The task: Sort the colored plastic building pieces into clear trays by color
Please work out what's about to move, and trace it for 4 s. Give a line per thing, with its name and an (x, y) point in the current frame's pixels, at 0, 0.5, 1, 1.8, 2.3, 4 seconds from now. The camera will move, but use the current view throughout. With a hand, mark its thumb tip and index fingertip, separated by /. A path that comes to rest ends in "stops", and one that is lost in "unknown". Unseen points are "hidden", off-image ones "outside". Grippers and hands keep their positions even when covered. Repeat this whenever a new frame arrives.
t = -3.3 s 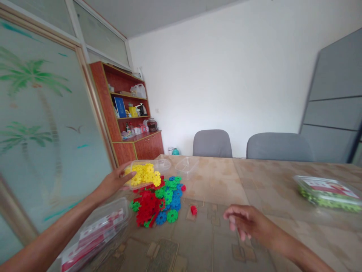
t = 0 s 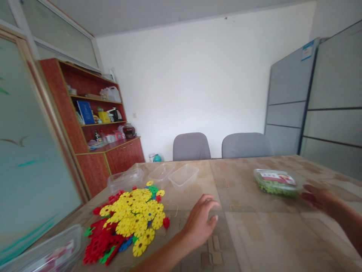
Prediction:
clear plastic tub: (276, 186) (209, 242) outside outside outside outside
clear lid with red and white label: (276, 178) (210, 224) outside outside outside (214, 255)
left hand: (215, 219)/(222, 209) (199, 270)/(188, 204) outside/(194, 260) outside/(186, 252) outside/(189, 256) outside/(181, 261)
right hand: (298, 176)/(297, 184) (251, 225)/(249, 235) (222, 246)/(245, 265) (185, 254)/(193, 264) (189, 263)/(189, 269) (218, 208)/(214, 213)

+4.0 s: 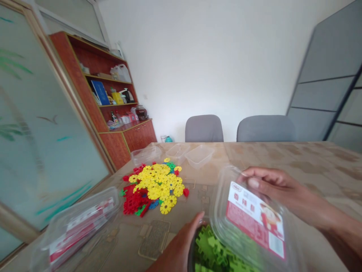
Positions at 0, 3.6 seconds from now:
clear lid with red and white label: (253, 219) (90, 214)
right hand: (247, 182)/(240, 187) (219, 194)/(212, 196)

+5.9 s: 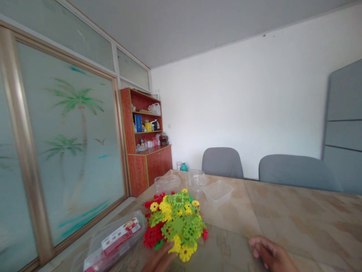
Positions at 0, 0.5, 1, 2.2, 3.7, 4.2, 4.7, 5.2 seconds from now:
pile of colored building pieces: (175, 221) (175, 221) (175, 221) (175, 221) (175, 224) (186, 236) (200, 250) (189, 243)
left hand: outside/(175, 251) (224, 218)/(226, 204) (232, 217)/(232, 205) (168, 192)/(172, 189) unknown

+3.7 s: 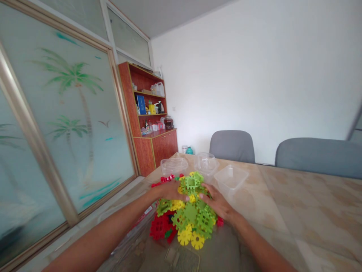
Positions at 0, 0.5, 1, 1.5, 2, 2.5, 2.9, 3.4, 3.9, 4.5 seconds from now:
clear lid with red and white label: (141, 218) (141, 218) (141, 218) (141, 218) (124, 221) (104, 238) stops
stack of clear labeled lids: (129, 238) (129, 238) (129, 238) (129, 238) (102, 252) (83, 267) (93, 250) stops
pile of colored building pieces: (186, 212) (199, 227) (220, 248) (205, 234) (200, 235) (202, 233) (208, 233) (208, 232) (211, 233) (217, 236)
right hand: (201, 195)/(200, 186) (228, 228)/(220, 212) (308, 257)/outside (231, 224)/(228, 217) (177, 216)/(175, 199) (182, 263)/(174, 239) (215, 203)/(212, 196) (221, 224)/(213, 212) (237, 215)/(232, 213) (235, 221)/(228, 219)

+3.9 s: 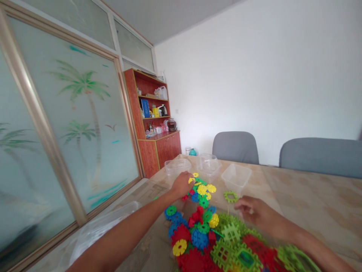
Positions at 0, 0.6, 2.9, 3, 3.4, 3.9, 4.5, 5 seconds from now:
pile of colored building pieces: (212, 230) (218, 234) (218, 242) (216, 241) (227, 252) (231, 249) (234, 251) outside
left hand: (196, 183)/(196, 181) (211, 199)/(210, 193) unknown
right hand: (237, 213)/(234, 212) (235, 218)/(229, 217) (213, 200)/(210, 193) (208, 202)/(205, 193) (224, 225)/(215, 222) (297, 228)/(282, 222) (258, 213)/(246, 207) (252, 217)/(238, 225)

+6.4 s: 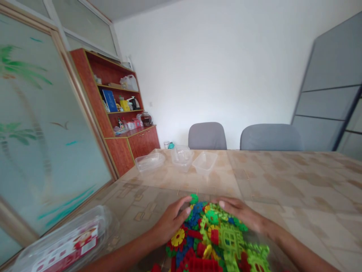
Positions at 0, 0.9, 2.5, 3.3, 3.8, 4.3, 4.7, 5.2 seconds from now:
clear plastic tray: (205, 162) (208, 165) (249, 169) (251, 167) (255, 171) stops
clear plastic tub: (182, 156) (180, 154) (216, 159) (221, 174) stops
clear plastic tray: (182, 162) (182, 162) (197, 157) (211, 160) (222, 161) stops
clear plastic tray: (150, 162) (150, 162) (150, 162) (150, 162) (150, 162) (150, 162) (150, 160) (167, 147)
pile of colored building pieces: (210, 238) (206, 220) stops
left hand: (189, 208)/(192, 200) (180, 162)/(180, 158) (204, 167)/(202, 164) (207, 169)/(206, 166) (216, 169)/(215, 166) unknown
right hand: (222, 201)/(214, 201) (215, 174)/(214, 170) (218, 172)/(218, 168) (252, 175)/(250, 177) (263, 184)/(257, 187) (252, 179)/(250, 179) (238, 188)/(236, 187) (241, 186)/(239, 191)

